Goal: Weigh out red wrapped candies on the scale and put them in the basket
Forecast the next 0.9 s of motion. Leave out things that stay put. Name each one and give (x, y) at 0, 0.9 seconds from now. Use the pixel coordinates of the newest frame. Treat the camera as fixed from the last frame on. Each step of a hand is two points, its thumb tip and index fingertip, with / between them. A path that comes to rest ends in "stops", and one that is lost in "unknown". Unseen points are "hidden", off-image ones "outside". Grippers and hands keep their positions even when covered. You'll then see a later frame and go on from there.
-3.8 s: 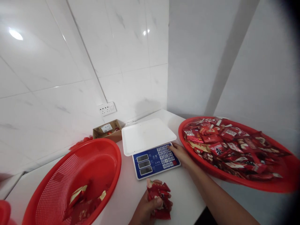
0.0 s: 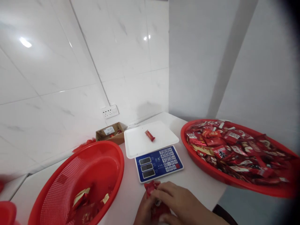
right hand: (163, 222)/(149, 202) (154, 171)/(149, 165)

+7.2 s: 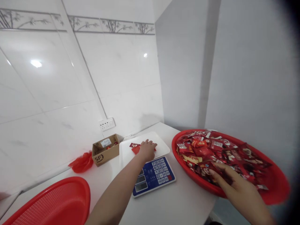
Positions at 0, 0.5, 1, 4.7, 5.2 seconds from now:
small red candy packet: (154, 149) (149, 135) (137, 177) hidden hidden
left hand: (152, 152)/(157, 146) (148, 139)/(148, 132) (139, 177)/(137, 171) (139, 139)/(138, 141) unknown

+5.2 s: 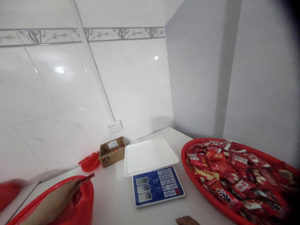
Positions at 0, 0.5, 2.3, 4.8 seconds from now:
red and yellow candy packet: hidden hidden (185, 164) (144, 157)

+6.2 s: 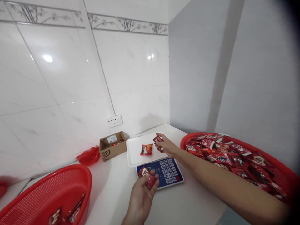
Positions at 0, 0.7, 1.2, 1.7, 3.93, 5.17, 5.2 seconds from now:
dark red candy packet with white label: (159, 143) (158, 149) (160, 150) stops
dark red candy packet with white label: (148, 178) (146, 177) (162, 174) (158, 149) (159, 145) stops
left hand: (149, 175)/(148, 170) (148, 179)/(146, 171) (161, 179)/(157, 176) (157, 183)/(152, 177) (179, 186)/(176, 183) (165, 151)/(160, 146) (164, 150)/(160, 146)
right hand: (156, 142)/(156, 134) (158, 150)/(153, 144) (162, 169)/(164, 172) (160, 152)/(155, 146) (219, 154)/(215, 157) (218, 173)/(206, 163) (219, 173)/(207, 163)

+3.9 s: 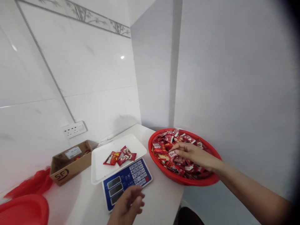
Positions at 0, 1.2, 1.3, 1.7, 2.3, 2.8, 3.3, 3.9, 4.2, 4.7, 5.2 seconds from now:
left hand: (142, 195)/(141, 189) (134, 155)/(130, 150) (133, 154)/(129, 150) (130, 154)/(127, 147) (128, 154)/(127, 147) (122, 155)/(120, 148) stops
right hand: (174, 150)/(172, 153) (173, 168)/(166, 160) (174, 168)/(166, 160) (176, 169)/(168, 162) (165, 169)/(158, 162) (192, 149)/(199, 155) (199, 141)/(206, 151) (199, 140)/(206, 151) (196, 141)/(204, 151) (185, 142)/(192, 152) (182, 144)/(189, 153)

